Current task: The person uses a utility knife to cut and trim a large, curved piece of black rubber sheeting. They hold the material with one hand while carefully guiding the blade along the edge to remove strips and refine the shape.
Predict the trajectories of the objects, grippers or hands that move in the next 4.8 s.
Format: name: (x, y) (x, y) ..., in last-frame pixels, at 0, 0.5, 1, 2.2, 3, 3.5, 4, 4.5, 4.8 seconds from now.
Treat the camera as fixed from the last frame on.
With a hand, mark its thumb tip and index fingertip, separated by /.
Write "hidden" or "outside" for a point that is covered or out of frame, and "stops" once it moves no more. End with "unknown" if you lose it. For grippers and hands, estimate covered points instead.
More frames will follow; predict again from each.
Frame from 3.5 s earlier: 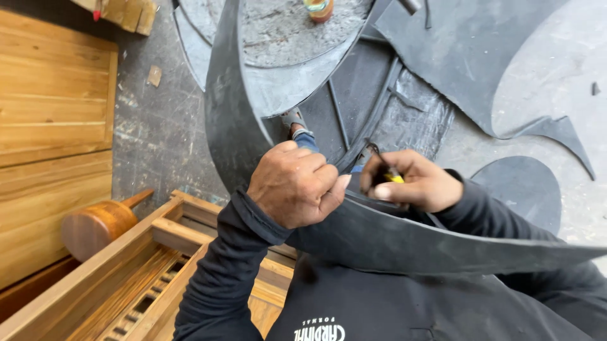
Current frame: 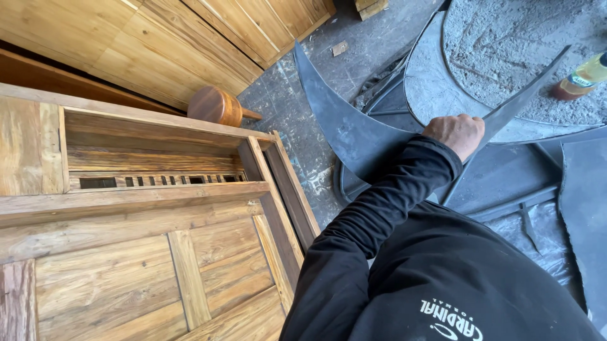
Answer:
crescent-shaped black rubber piece: (375, 152) (373, 145) (388, 147) (462, 186) (499, 203) (510, 208) (543, 207) (534, 242) (556, 255)
yellow and black utility knife: hidden hidden hidden (556, 274) (540, 223) (546, 227) (539, 231) outside outside
left hand: (462, 128)/(468, 128) (470, 134)/(468, 133) (483, 144)/(472, 141) (485, 141)/(457, 147) (604, 133)/(590, 134) outside/(600, 130) (604, 114)/(600, 125) outside outside

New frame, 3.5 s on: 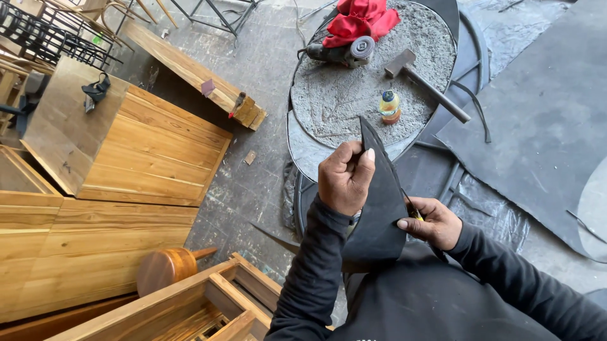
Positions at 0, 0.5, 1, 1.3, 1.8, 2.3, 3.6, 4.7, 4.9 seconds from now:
crescent-shaped black rubber piece: (377, 225) (378, 222) (392, 248) (398, 254) (405, 254) (412, 255) (383, 233) stops
yellow and black utility knife: (417, 218) (421, 221) (418, 189) (424, 202) (424, 158) (430, 154) (468, 190) (483, 222) (482, 223)
left hand: (368, 152)/(370, 156) (357, 152)/(365, 155) (392, 179)/(398, 181) (404, 183)/(405, 187) (420, 180)/(417, 181) (424, 176)/(423, 180) (281, 217)/(276, 227) (334, 239)/(326, 216) (337, 242)/(332, 218)
right hand: (393, 225)/(398, 225) (419, 200)/(397, 209) (416, 154)/(412, 173) (419, 153)/(416, 174) (428, 155)/(421, 177) (437, 153)/(426, 174) (457, 168)/(458, 164) (480, 198)/(479, 195) (479, 199)/(475, 197)

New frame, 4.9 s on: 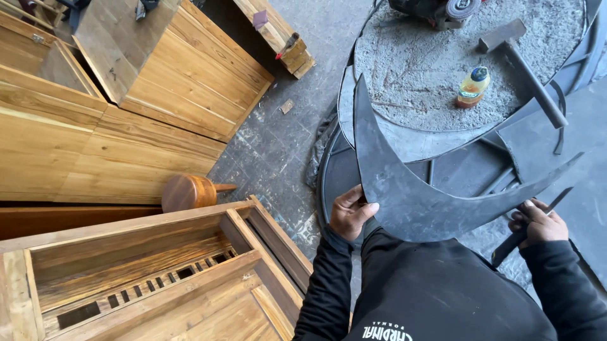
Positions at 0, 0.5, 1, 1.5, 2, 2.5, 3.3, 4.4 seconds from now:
crescent-shaped black rubber piece: (417, 208) (393, 211) (405, 220) (404, 214) (425, 239) (413, 233) (415, 225) (419, 194)
yellow and black utility knife: (526, 227) (486, 222) (474, 225) (499, 198) (473, 186) (456, 184) (451, 178) (474, 215)
left hand: (373, 210)/(375, 186) (356, 169)/(373, 160) (365, 97)/(401, 94) (382, 111)/(412, 110) (394, 140)/(422, 146) (387, 139)/(404, 130) (388, 143)/(400, 136) (426, 182)/(411, 133)
right hand: (534, 202)/(529, 199) (483, 199)/(485, 200) (471, 203)/(467, 201) (514, 175)/(498, 178) (477, 163)/(466, 167) (450, 153)/(434, 167) (442, 148)/(437, 162) (456, 211)/(431, 202)

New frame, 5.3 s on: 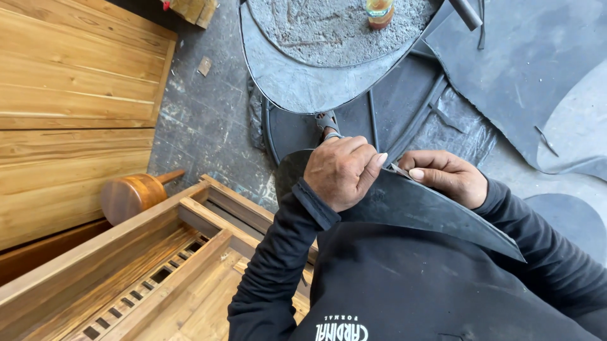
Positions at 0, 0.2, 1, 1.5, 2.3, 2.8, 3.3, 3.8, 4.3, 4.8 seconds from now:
crescent-shaped black rubber piece: (389, 204) (392, 209) (398, 215) (396, 218) (399, 222) stops
yellow and black utility knife: (406, 174) (404, 179) (412, 192) (417, 199) (426, 208) (436, 215) (430, 210) (437, 217) (442, 220) (451, 226)
left hand: (382, 156)/(367, 166) (388, 165)/(371, 174) (394, 170)/(372, 181) (395, 172)/(373, 184) stops
right hand: (412, 172)/(405, 185) (410, 177)/(406, 192) (418, 190)/(412, 205) (422, 195)/(421, 213) (424, 199)/(422, 217) (429, 203)/(428, 222) (422, 198)/(422, 218) (429, 204)/(424, 221) (433, 207)/(429, 224) (439, 211)/(440, 230)

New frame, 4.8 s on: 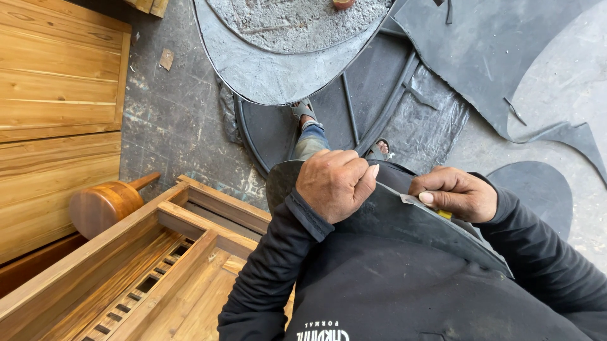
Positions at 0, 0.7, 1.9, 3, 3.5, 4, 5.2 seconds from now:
left hand: (374, 166)/(354, 181) (392, 170)/(368, 180) (389, 170)/(364, 183) (387, 171)/(362, 186) (383, 167)/(364, 182) (388, 173)/(363, 187) (387, 172)/(361, 187)
right hand: (422, 197)/(424, 215) (413, 193)/(412, 211) (420, 195)/(418, 215) (424, 201)/(418, 219) (424, 199)/(430, 215) (424, 201)/(415, 220) (428, 201)/(417, 220)

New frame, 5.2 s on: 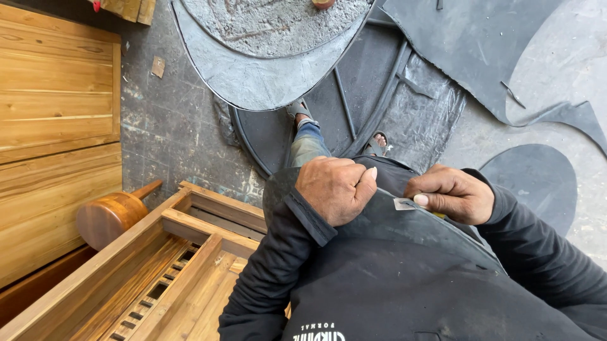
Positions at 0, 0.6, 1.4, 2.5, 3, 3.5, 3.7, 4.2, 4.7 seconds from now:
crescent-shaped black rubber piece: (379, 220) (382, 221) (382, 222) (380, 221) (381, 222) (399, 223) (431, 234) (427, 232) (424, 235)
yellow and black utility knife: (427, 211) (436, 216) (432, 214) (438, 221) (446, 226) (452, 224) (458, 227) stops
left hand: (375, 172)/(351, 188) (370, 171)/(352, 189) (372, 169)/(354, 187) (368, 172)/(350, 190) (367, 173)/(348, 193) (406, 203)/(384, 175) (442, 231)/(412, 207) (430, 210)/(424, 207) (428, 208)/(420, 203)
right hand: (417, 200)/(408, 218) (425, 205)/(426, 222) (422, 206)/(433, 220) (424, 209)/(431, 223) (432, 214)/(440, 230) (440, 213)/(447, 228) (443, 215)/(443, 231) (448, 216)/(450, 231) (442, 216)/(454, 229)

